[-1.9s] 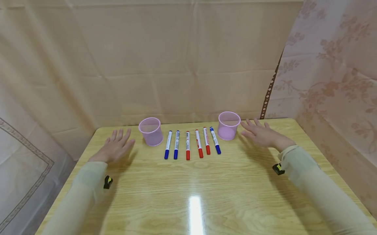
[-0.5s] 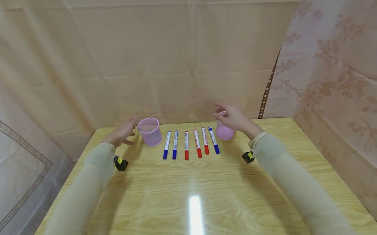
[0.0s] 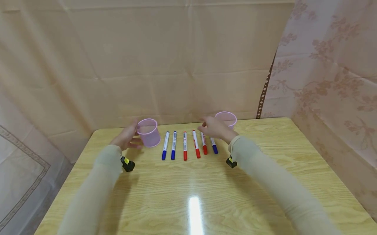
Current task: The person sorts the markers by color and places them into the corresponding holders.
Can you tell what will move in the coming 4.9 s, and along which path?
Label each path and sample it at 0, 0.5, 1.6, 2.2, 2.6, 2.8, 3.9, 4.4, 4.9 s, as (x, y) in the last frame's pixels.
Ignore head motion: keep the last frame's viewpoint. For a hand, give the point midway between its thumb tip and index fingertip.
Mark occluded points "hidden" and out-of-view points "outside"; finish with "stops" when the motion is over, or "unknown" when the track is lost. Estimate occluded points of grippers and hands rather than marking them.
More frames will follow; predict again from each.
white marker with red cap: (204, 142) (204, 142) (202, 141) (202, 141) (201, 141) (201, 141) (200, 141) (199, 137) (194, 134)
right hand: (199, 124) (198, 130) (203, 139) (202, 139) (202, 139) (202, 139) (200, 140) (198, 136) (190, 132)

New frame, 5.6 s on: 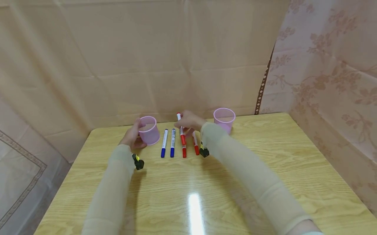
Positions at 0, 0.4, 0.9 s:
white marker with red cap: (181, 129) (173, 127) (163, 126)
right hand: (177, 126) (170, 123) (161, 117)

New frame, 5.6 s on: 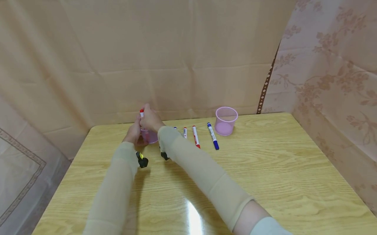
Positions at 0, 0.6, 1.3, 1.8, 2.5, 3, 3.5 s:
right hand: (142, 116) (142, 115) (141, 113) (142, 113) (141, 113) (152, 106) (178, 111)

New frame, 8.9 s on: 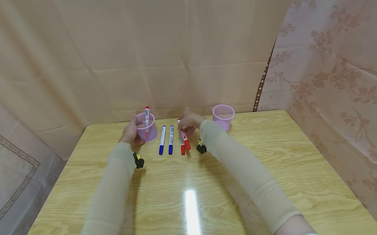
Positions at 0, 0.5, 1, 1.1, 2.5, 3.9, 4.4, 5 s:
white marker with red cap: (184, 134) (177, 135) (170, 133) (168, 133) (151, 123) (146, 109) (144, 111) (145, 116)
right hand: (179, 127) (172, 126) (164, 126) (162, 125) (148, 110) (147, 97) (144, 99) (143, 105)

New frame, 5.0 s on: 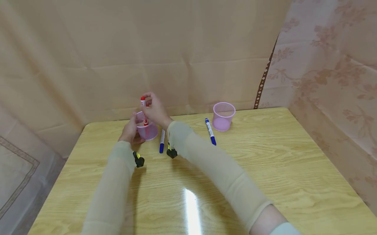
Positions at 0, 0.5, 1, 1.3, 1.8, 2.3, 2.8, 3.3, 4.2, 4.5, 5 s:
white marker with red cap: (145, 114) (144, 117) (144, 118) (143, 120) stops
right hand: (143, 102) (141, 105) (142, 107) (141, 108) (141, 109) stops

